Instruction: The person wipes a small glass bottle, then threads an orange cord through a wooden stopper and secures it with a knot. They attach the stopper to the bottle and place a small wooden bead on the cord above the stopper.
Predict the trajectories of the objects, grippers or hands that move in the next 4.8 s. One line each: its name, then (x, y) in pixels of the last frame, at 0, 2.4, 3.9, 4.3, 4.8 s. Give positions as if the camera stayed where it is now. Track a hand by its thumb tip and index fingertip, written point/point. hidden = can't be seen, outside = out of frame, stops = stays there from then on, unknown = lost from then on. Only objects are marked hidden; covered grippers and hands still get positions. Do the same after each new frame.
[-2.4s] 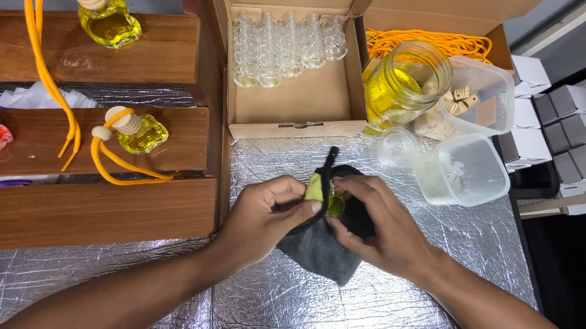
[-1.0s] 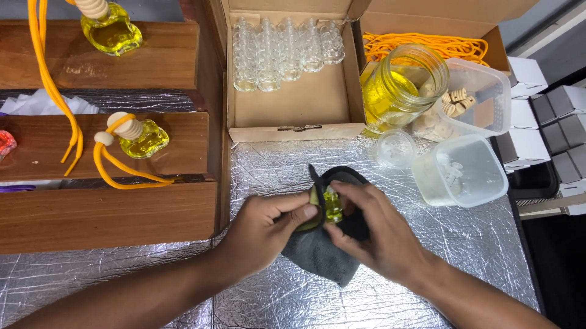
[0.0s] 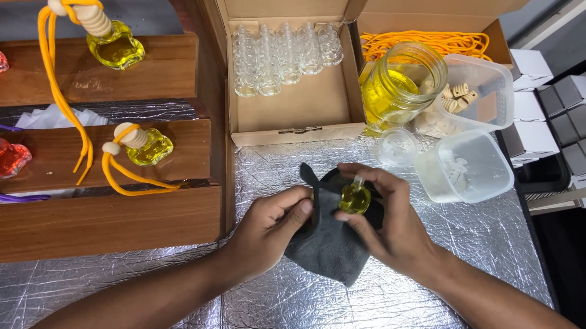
small glass bottle of yellow liquid: (354, 197) (328, 172) (320, 166) stops
dark grey and green cloth: (330, 238) (32, 297) stops
left hand: (311, 206)/(312, 222) outside/(247, 323) (330, 231)/(314, 165) (323, 226)/(311, 177) (331, 273)/(351, 262)
right hand: (340, 218)/(362, 177) (343, 192)/(346, 176) (340, 200)/(335, 165) (367, 194)/(361, 173) (488, 100)/(467, 93)

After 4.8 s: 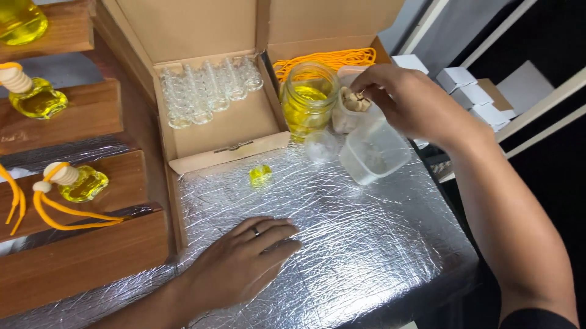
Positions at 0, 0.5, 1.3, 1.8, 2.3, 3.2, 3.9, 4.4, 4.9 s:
wooden stopper: hidden hidden (361, 82) (271, 221) (270, 225) (272, 218) (267, 215) (258, 204) (263, 214)
left hand: (284, 263)/(299, 248) (280, 261)/(301, 249) (278, 253)/(297, 241) (275, 234)/(271, 205) (271, 238)/(262, 216) (256, 220)/(264, 216) (266, 223)/(269, 201) (261, 215)/(265, 194) (275, 238)/(278, 215)
right hand: (369, 93)/(354, 91) (356, 98)/(349, 111) (362, 95)/(367, 84) (276, 229)/(271, 214) (277, 235)/(271, 220) (278, 227)/(267, 210) (276, 229)/(274, 216) (286, 203)/(286, 198) (344, 32)/(342, 39)

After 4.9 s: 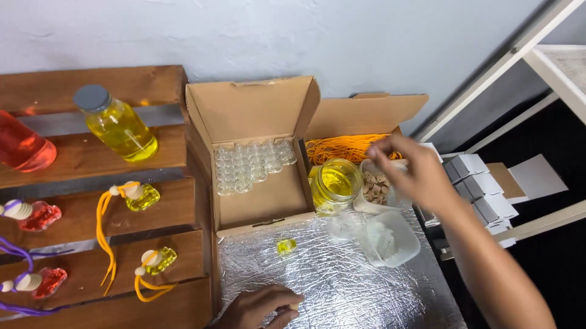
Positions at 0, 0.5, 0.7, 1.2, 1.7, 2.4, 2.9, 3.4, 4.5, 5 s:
wooden stopper: (289, 295) (293, 307) (293, 306) (297, 310) (295, 309) (288, 288) (279, 277) (283, 279) (283, 282) (282, 272)
orange cord: hidden hidden hidden (368, 130) (367, 245) (349, 280) (353, 285) outside outside (321, 323)
left hand: (297, 318)/(301, 299) (301, 321)/(303, 301) (296, 317)/(301, 301) (299, 319)/(304, 304) (296, 317)/(305, 303) (287, 296)/(292, 282) (279, 283)/(284, 269) (283, 286)/(280, 271) (289, 294)/(281, 283) (281, 280)/(279, 268)
right hand: (370, 156)/(367, 157) (332, 159)/(330, 156) (334, 151)/(334, 152) (394, 136)/(387, 132) (374, 255)/(370, 248) outside/(322, 311) (290, 309)/(293, 306) (296, 289)/(292, 282) (297, 296)/(293, 289) (302, 282)/(296, 273)

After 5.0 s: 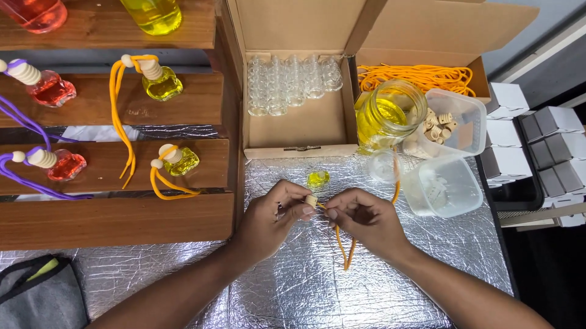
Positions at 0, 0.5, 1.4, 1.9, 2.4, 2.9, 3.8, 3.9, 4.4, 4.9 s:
wooden stopper: (311, 201) (312, 206) (316, 224) (318, 230) (318, 230) (317, 227) (317, 227) (317, 227) (316, 228) (315, 216)
left hand: (310, 209)/(308, 196) (311, 210)/(310, 198) (318, 231)/(314, 215) (321, 238)/(318, 225) (321, 236)/(317, 226) (318, 234)/(316, 223) (317, 234)/(317, 224) (317, 234)/(317, 223) (318, 234)/(317, 224) (312, 224)/(314, 213)
right hand: (332, 216)/(327, 205) (331, 216)/(324, 204) (327, 222)/(319, 212) (325, 225)/(317, 217) (325, 225)/(316, 217) (328, 223)/(319, 207) (327, 223)/(322, 205) (326, 223)/(322, 206) (326, 224)/(320, 208) (327, 220)/(321, 202)

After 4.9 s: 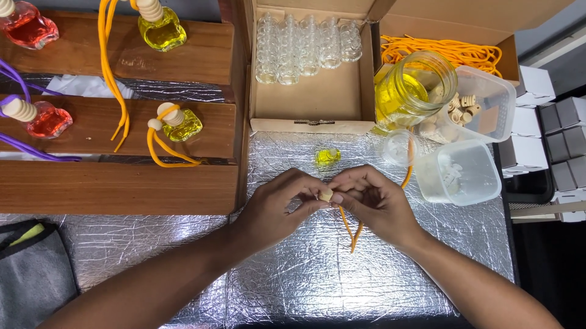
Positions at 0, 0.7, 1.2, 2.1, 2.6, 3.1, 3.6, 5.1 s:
wooden stopper: (325, 195) (324, 197) (323, 196) (332, 198) (333, 197) (336, 191) (341, 189) (334, 215)
orange cord: (354, 242) (355, 243) (354, 241) (354, 234) (354, 232) (350, 196) (359, 193) (357, 212)
left hand: (322, 203)/(325, 191) (313, 188)/(327, 187) (315, 193)/(318, 184) (308, 196)/(312, 184) (316, 190)/(327, 192) (308, 191)/(328, 185) (300, 210)/(331, 188) (320, 209)/(331, 184)
right hand: (336, 199)/(332, 181) (336, 201)/(333, 191) (331, 209)/(330, 189) (335, 205)/(334, 188) (335, 203)/(334, 186) (338, 200)/(338, 181) (344, 193)/(342, 177) (337, 223)/(337, 206)

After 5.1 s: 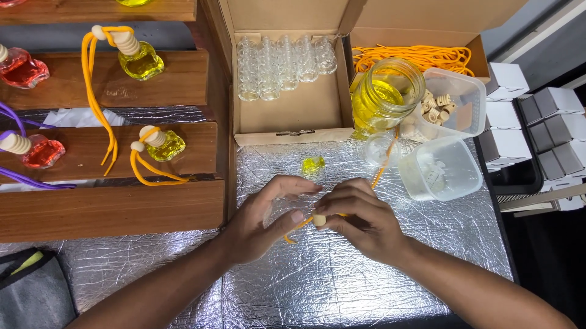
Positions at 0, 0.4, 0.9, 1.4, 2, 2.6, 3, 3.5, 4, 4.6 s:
wooden stopper: (319, 220) (318, 221) (336, 182) (341, 178) (321, 198) (319, 198) (322, 193) (324, 189) (326, 188) (332, 184)
orange cord: (341, 216) (315, 230) (320, 222) (322, 230) (308, 238) (308, 234) (321, 227) (328, 217) (331, 215) (335, 219)
left hand: (301, 214)/(313, 190) (301, 226)/(326, 209) (295, 283)/(311, 317) (303, 228)/(306, 292) (293, 201)/(300, 182) (298, 205)/(312, 191) (293, 213)/(315, 187) (290, 222)/(315, 185) (289, 232)/(317, 186) (287, 244)/(318, 202)
right hand: (323, 228)/(321, 211) (319, 230)/(321, 210) (335, 197)/(340, 176) (338, 191)/(344, 173) (323, 208)/(320, 189) (320, 209)/(316, 190) (323, 205)/(321, 184) (326, 200)/(324, 179) (326, 198)/(324, 178) (331, 194)/(334, 176)

